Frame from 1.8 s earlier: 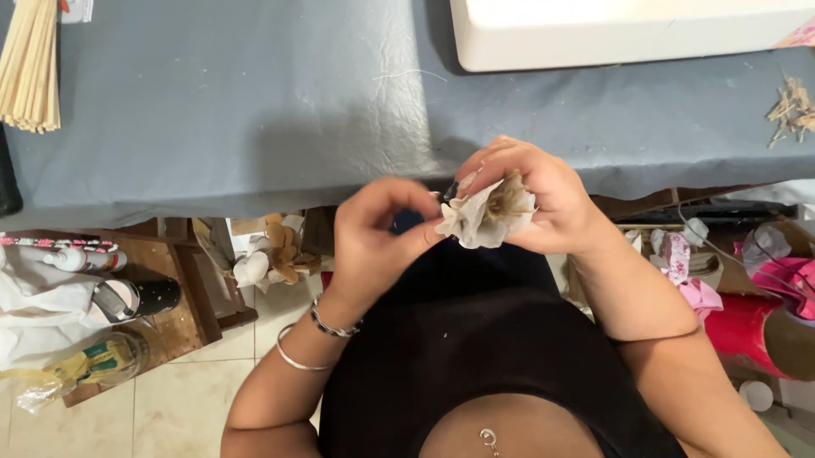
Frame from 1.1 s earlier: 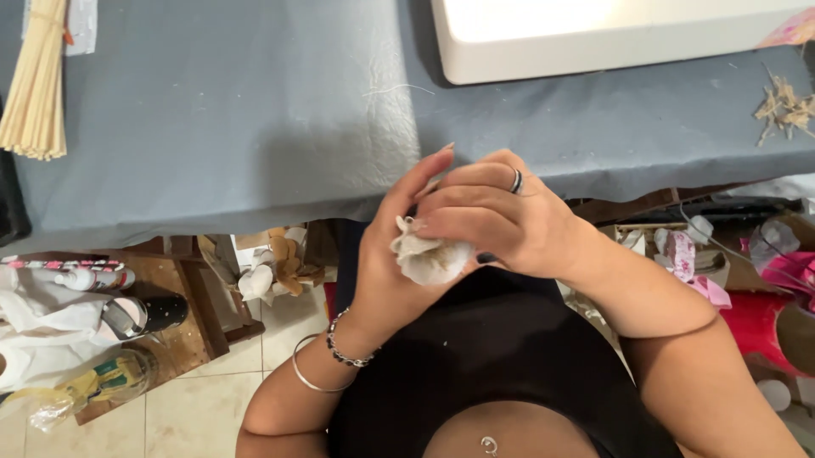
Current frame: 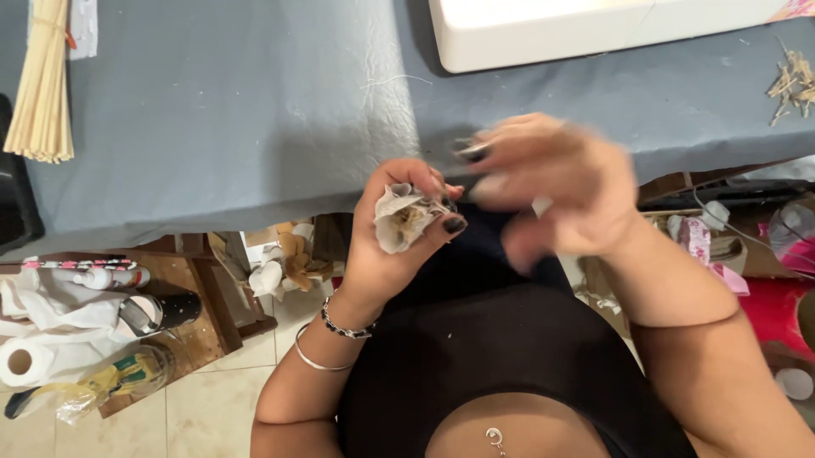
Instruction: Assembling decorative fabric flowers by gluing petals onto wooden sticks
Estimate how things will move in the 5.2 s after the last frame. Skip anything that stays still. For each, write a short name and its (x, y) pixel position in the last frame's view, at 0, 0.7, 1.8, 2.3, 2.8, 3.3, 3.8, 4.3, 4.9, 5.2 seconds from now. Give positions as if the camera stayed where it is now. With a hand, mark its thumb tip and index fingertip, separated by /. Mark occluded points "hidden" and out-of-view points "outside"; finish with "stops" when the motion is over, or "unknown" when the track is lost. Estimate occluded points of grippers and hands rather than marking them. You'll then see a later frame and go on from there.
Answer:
white fabric flower with burlap center on a wooden stick: (404, 220) (405, 213) (371, 210) (374, 214) (416, 241) (421, 247) (419, 250) (415, 254) stops
strip of white fabric petals: (395, 206) (418, 199) (376, 214) (384, 213) (432, 230) (436, 240) (445, 245) (430, 241) (438, 250) (448, 255)
left hand: (453, 222)/(430, 188) (449, 215)/(421, 180) (423, 205)/(389, 182) (442, 196)/(401, 187) (474, 240)/(432, 207) (484, 276)/(442, 223) (482, 286)/(443, 218) (473, 286)/(443, 222) (464, 303)/(448, 225) (454, 309)/(442, 228)
right hand: (492, 220)/(488, 196) (437, 212)/(440, 190) (427, 226)/(423, 214) (435, 237)/(431, 229) (487, 236)/(482, 234) (464, 241)/(458, 233) (473, 258)/(469, 240) (457, 253)/(444, 240) (471, 236)/(456, 245) (473, 242)/(466, 248)

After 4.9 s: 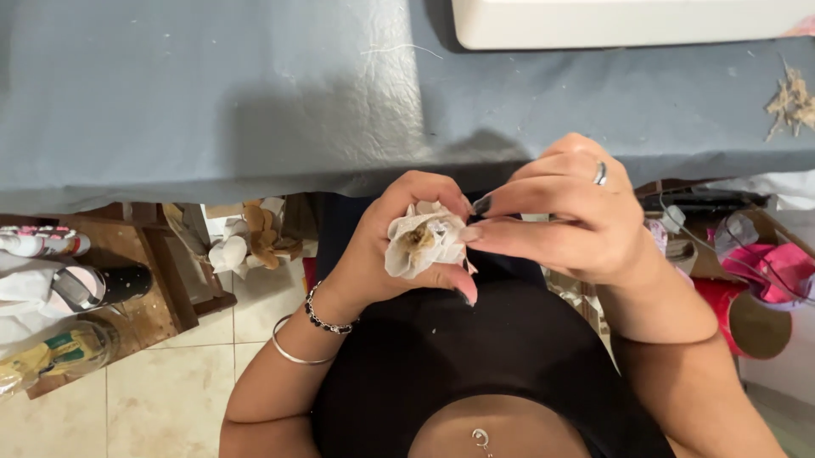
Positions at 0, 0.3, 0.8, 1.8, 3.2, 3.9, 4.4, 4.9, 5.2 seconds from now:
white fabric flower with burlap center on a wooden stick: (419, 240) (419, 242) (426, 243) (436, 251) (440, 269) (452, 250) (458, 249) (482, 213) (470, 208)
strip of white fabric petals: (446, 238) (458, 244) (463, 253) (458, 238) (477, 237) (485, 231) (504, 236) (529, 223) (517, 223)
left hand: (469, 296)/(457, 211) (460, 302)/(453, 214) (469, 303)/(454, 216) (483, 286)/(453, 219) (497, 281)/(459, 241) (498, 288)/(472, 217) (488, 299)/(449, 164) (461, 236)/(449, 215) (459, 232)/(460, 208)
right hand: (484, 226)/(468, 234) (489, 232)/(480, 238) (490, 251)/(510, 263) (474, 215)/(487, 214) (468, 233)/(468, 207) (470, 244)/(479, 230) (495, 250)/(509, 220) (507, 232)/(528, 193) (486, 225)/(509, 203)

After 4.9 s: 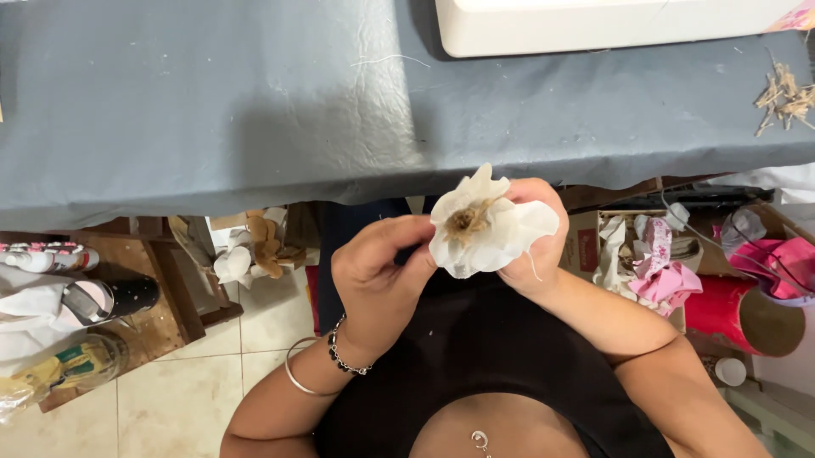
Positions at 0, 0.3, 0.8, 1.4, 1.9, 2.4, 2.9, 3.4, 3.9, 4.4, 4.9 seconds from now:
white fabric flower with burlap center on a wooden stick: (470, 221) (458, 216) (442, 205) (424, 257) (389, 223) (386, 193) (432, 169) (434, 160) (491, 180) (476, 153) (293, 17)
strip of white fabric petals: (516, 229) (505, 229) (483, 236) (451, 257) (455, 218) (473, 221) (448, 242) (538, 122) (535, 145) (569, 241) (687, 228)
left hand: (449, 245)/(436, 224) (447, 241)/(448, 217) (437, 231)/(434, 213) (425, 251)/(425, 227) (408, 240)/(406, 222) (397, 229)/(405, 211) (426, 225)/(434, 222) (417, 224)/(421, 178) (427, 213)/(427, 176) (409, 195)/(404, 169) (300, 118)/(266, 73)
right hand: (495, 239)/(515, 199) (475, 232)/(497, 210) (490, 261)/(482, 202) (469, 258)/(471, 211) (513, 216)/(517, 206) (605, 175)/(618, 176) (475, 187)/(474, 144) (598, 119)/(585, 65) (608, 71)/(599, 57) (765, 280)/(758, 268) outside

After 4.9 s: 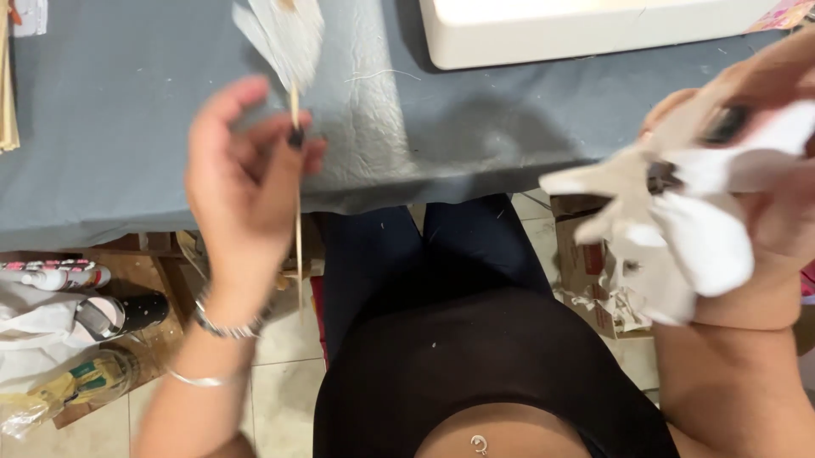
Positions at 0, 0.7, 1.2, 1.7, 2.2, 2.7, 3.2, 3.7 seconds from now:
strip of white fabric petals: (669, 223) (498, 70) (564, 86) (538, 132) (515, 141) (487, 157) (564, 122) (376, 177)
left hand: (296, 132)/(262, 91) (448, 173)/(422, 119) (475, 154)/(484, 116) (455, 159)/(474, 162) (435, 139)/(454, 133) (439, 172)/(444, 177) (372, 204)/(379, 206) (311, 100)/(341, 105)
right hand: (801, 183)/(794, 72) (564, 31)/outside (638, 9)/outside (601, 108)/(609, 82) (524, 162)/(557, 99) (438, 112)/(456, 89) unknown

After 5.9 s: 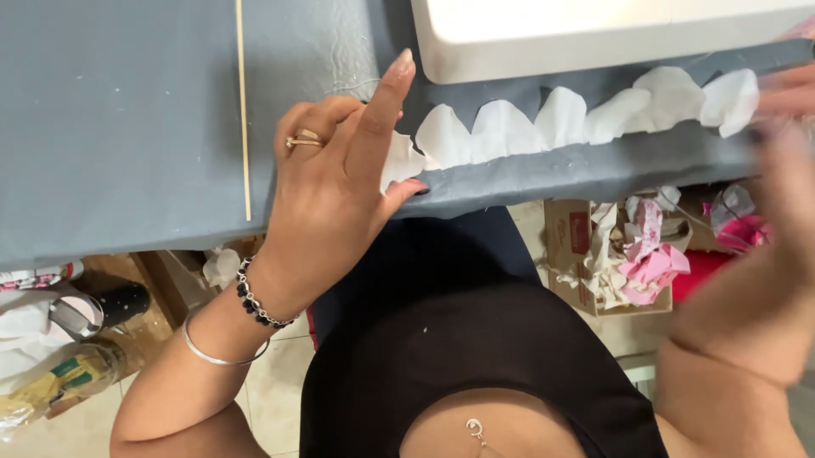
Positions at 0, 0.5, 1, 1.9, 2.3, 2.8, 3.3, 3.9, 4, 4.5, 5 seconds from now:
white fabric flower with burlap center on a wooden stick: (245, 42) (245, 42) (245, 42) (381, 174) (368, 181) (384, 204) (383, 212) (423, 285) (419, 290) (352, 329) (175, 340)
strip of white fabric petals: (567, 121) (563, 121) (552, 132) stops
left hand: (422, 190)/(398, 73) (418, 225)/(378, 84) outside (368, 233)/(356, 204) (362, 227)/(359, 204) (374, 238)/(366, 219) (374, 239)/(357, 220) (414, 303)/(407, 297) (410, 305)/(404, 292) (362, 338)/(361, 312) (204, 324)/(226, 303)
right hand: (709, 173)/(716, 120) (394, 144)/(367, 76) (386, 148)/(343, 124) (388, 217)/(399, 207) (398, 208)/(417, 180) (407, 217)/(417, 214) (412, 243)/(418, 239) (423, 281)/(443, 270) (428, 285)/(449, 281) (504, 320)/(471, 272) outside

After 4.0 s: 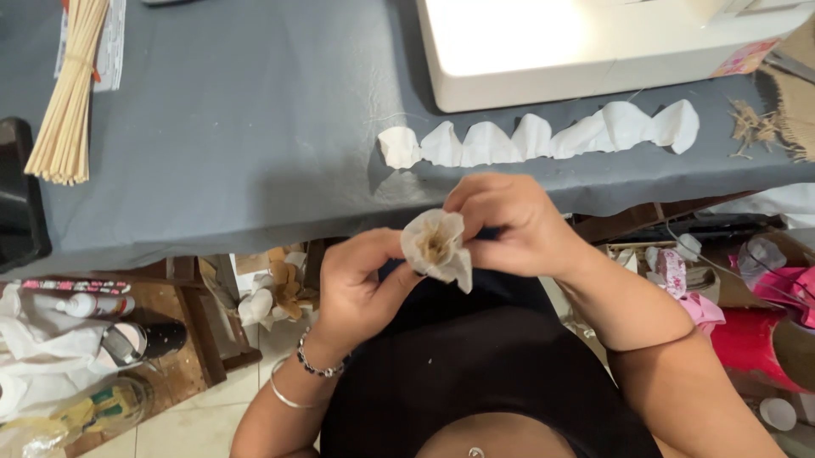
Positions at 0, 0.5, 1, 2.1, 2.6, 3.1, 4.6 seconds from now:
white fabric flower with burlap center on a wooden stick: (436, 247) (387, 273) (216, 346) hidden hidden (281, 295) (585, 159)
white sewing thread: hidden hidden hidden outside outside (602, 120) (554, 184)
left hand: (429, 261)/(424, 252) (389, 281)/(388, 264) (243, 333)/(263, 318) unknown
right hand: (443, 248)/(461, 246) (503, 250)/(476, 220) outside outside outside (620, 165)/(623, 157) (580, 252)/(574, 246)

